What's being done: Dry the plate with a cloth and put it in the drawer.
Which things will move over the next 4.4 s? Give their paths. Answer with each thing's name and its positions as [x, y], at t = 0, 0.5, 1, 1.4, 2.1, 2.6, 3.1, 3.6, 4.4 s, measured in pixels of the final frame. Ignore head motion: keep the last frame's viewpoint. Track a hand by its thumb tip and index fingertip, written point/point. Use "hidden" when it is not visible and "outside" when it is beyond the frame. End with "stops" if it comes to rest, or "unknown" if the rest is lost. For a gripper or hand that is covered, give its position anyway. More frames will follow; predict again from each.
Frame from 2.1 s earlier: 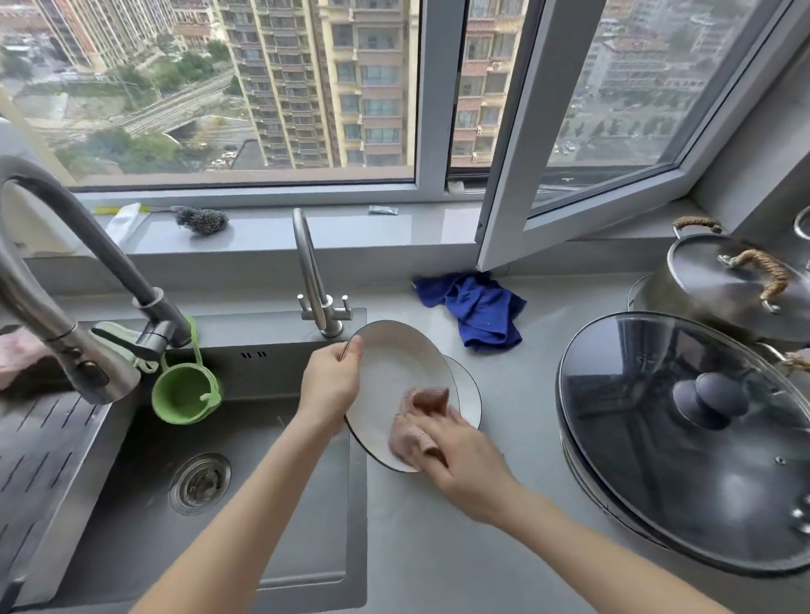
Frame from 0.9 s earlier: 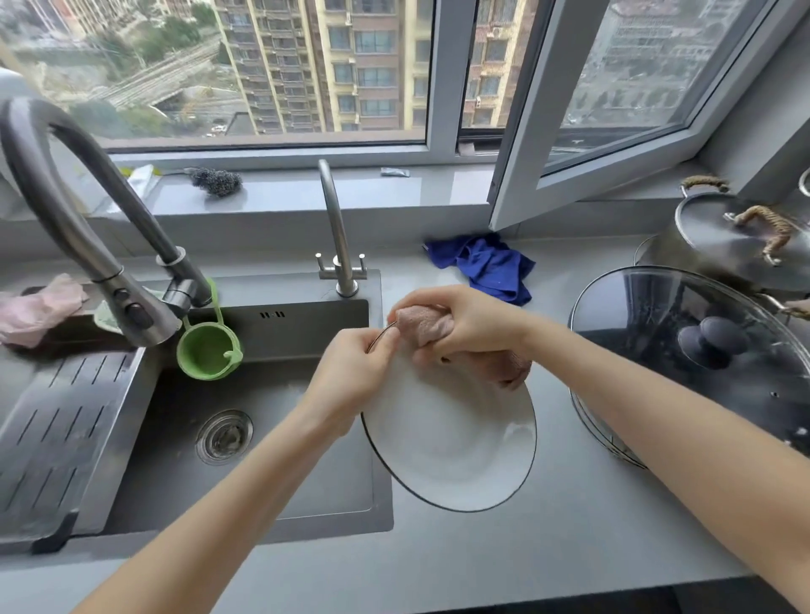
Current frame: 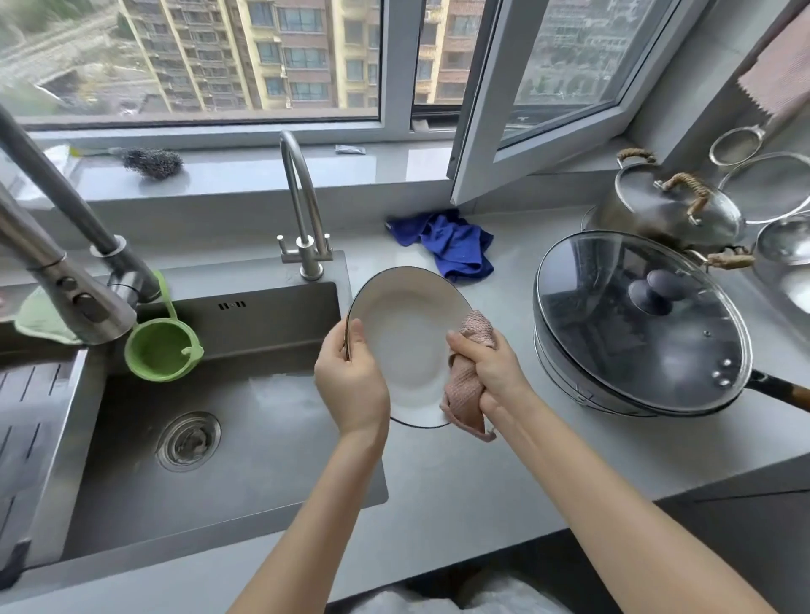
white plate with dark rim: [410, 347] [409, 424] [405, 380] [414, 354] [442, 390] [403, 305] [414, 365] [410, 292] [596, 468]
pink dish cloth: [468, 380] [444, 360] [477, 374] [389, 378] [476, 332] [431, 373] [494, 352] [450, 355] [599, 485]
left hand: [353, 321]/[372, 351] [392, 326]/[406, 321] [341, 311]/[372, 327] [346, 281]/[372, 307] [394, 281]/[414, 315] [336, 256]/[348, 250] [403, 287]/[380, 308] [351, 245]/[341, 281] [530, 351]/[558, 399]
right hand: [444, 338]/[455, 332] [397, 360]/[387, 331] [448, 322]/[484, 326] [373, 417]/[347, 380] [412, 327]/[400, 296] [413, 323]/[422, 327] [448, 319]/[445, 291] [444, 315]/[460, 315] [581, 536]/[615, 413]

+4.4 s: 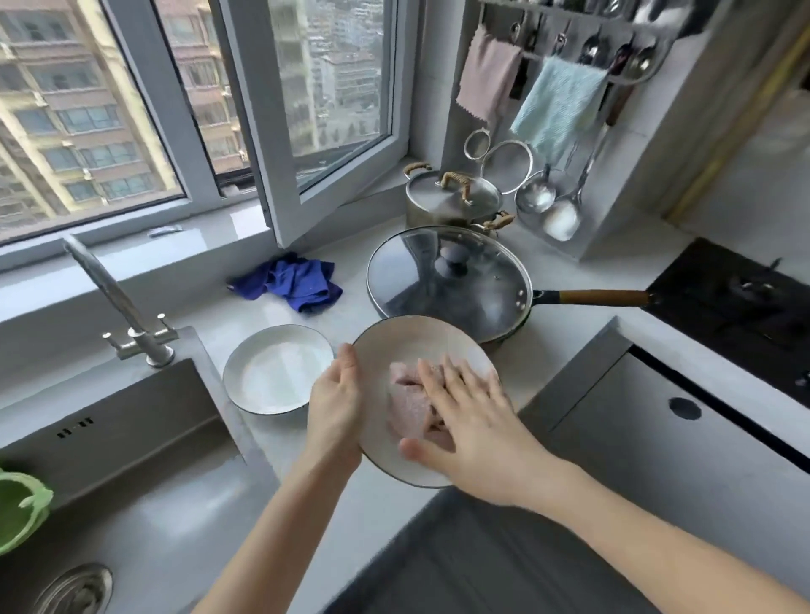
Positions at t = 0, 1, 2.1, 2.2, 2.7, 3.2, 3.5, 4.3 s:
white plate with dark rim: [420, 398] outside outside outside outside outside outside outside
pink dish cloth: [415, 405] hidden outside hidden hidden hidden outside outside
left hand: [342, 334]/[378, 361] outside outside outside outside outside outside outside
right hand: [404, 443]/[418, 352] outside outside outside unknown

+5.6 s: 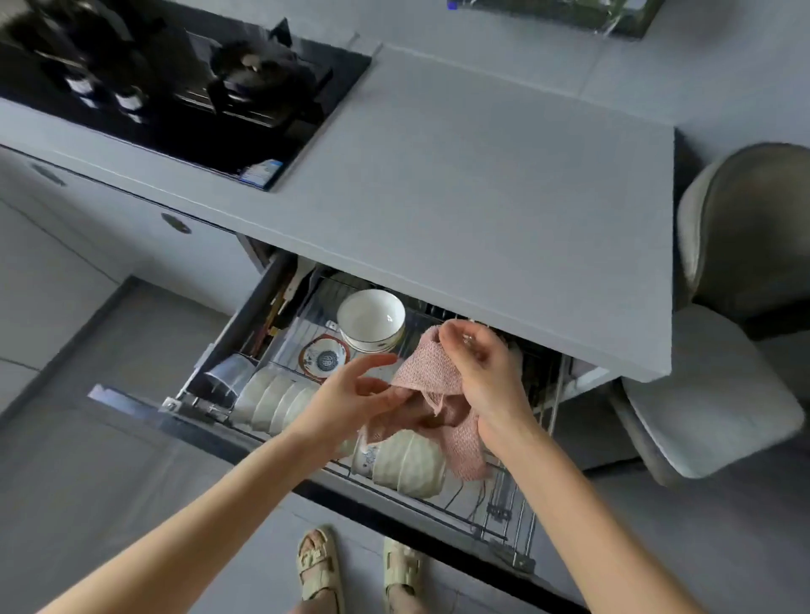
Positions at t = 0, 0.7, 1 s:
pink dish cloth: [433, 399] outside outside
left hand: [409, 393]/[403, 361] outside outside
right hand: [438, 328]/[433, 330] outside outside

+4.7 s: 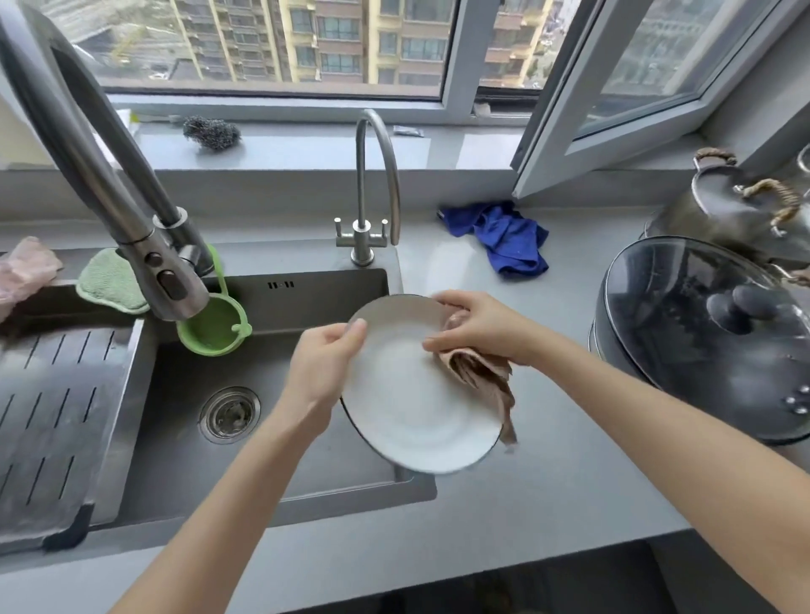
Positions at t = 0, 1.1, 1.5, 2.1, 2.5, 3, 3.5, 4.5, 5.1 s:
white plate with dark rim: [420, 384] [563, 467] [654, 492] outside outside hidden hidden hidden hidden
pink dish cloth: [481, 373] [626, 428] [650, 571] outside outside hidden hidden hidden hidden
left hand: [373, 310]/[378, 346] [551, 341]/[527, 387] [586, 431]/[598, 487] outside outside unknown
right hand: [422, 346]/[410, 304] [559, 369]/[584, 367] [672, 503]/[699, 525] outside outside unknown

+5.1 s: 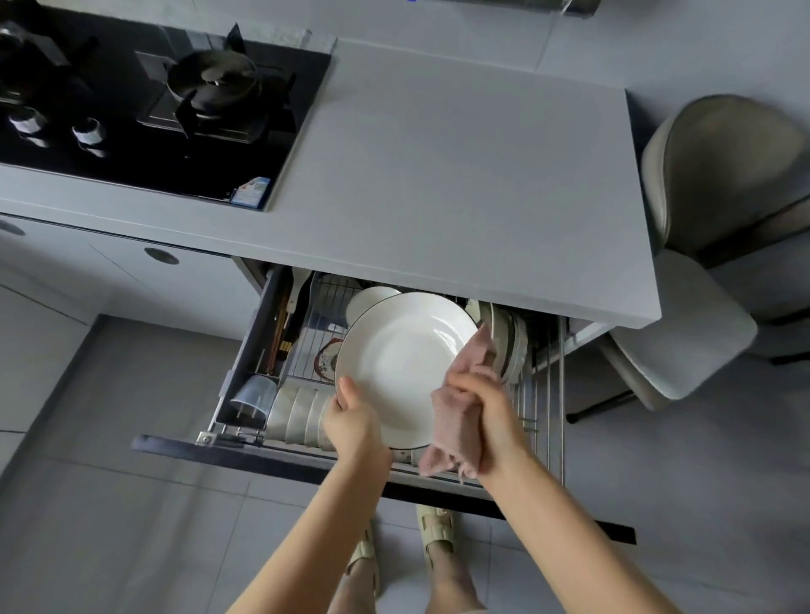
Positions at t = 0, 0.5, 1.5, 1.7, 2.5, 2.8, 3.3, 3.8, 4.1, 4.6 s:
white plate with dark rim: [408, 370] [484, 361] [496, 284] [499, 266] [463, 279] [465, 295] [431, 345] [537, 381] [559, 386] [537, 358]
pink dish cloth: [458, 411] [544, 351] [550, 259] [539, 282] [522, 257] [468, 309] [535, 459] [608, 452] [611, 432] [557, 394]
left hand: [343, 375]/[350, 383] [443, 409]/[451, 418] unknown
right hand: [439, 382]/[445, 380] [545, 307]/[531, 319] [530, 224]/[533, 201] [528, 223]/[513, 232] [493, 235]/[518, 193] [399, 311]/[387, 258] [497, 378]/[490, 351] [577, 404]/[572, 367] [584, 387]/[581, 377] [547, 361]/[553, 356]

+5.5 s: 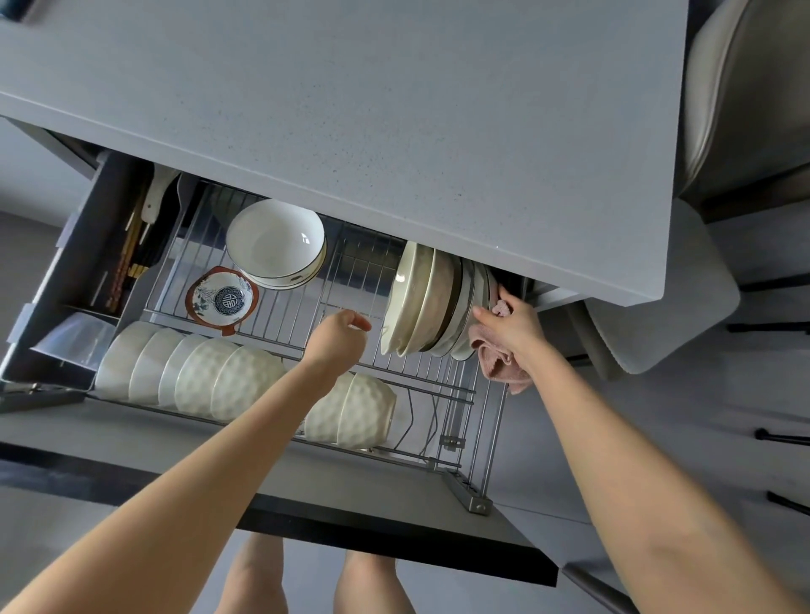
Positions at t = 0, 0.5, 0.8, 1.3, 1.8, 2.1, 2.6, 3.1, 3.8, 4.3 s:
pink dish cloth: [499, 354] [490, 353] [482, 348] [494, 366] [486, 368] [487, 372] [455, 383] [250, 391] [269, 231] outside
pull-out dish rack drawer: [272, 348] [272, 348] [272, 348] [272, 348] [272, 348] [272, 348] [272, 348] [268, 377] [263, 277] outside
left hand: [350, 336]/[370, 327] [346, 336]/[362, 331] [345, 339]/[362, 333] [332, 328]/[350, 323] [311, 340]/[333, 332] [307, 342]/[329, 336] [201, 398]/[218, 407] [79, 474]/[86, 448] [146, 279]/[162, 272] outside
right hand: [468, 305]/[498, 284] [465, 303]/[496, 283] [454, 295]/[486, 278] [468, 312]/[495, 295] [473, 309]/[486, 299] [477, 311]/[493, 301] [415, 314]/[429, 279] [158, 377]/[152, 305] [192, 159]/[202, 117] unknown

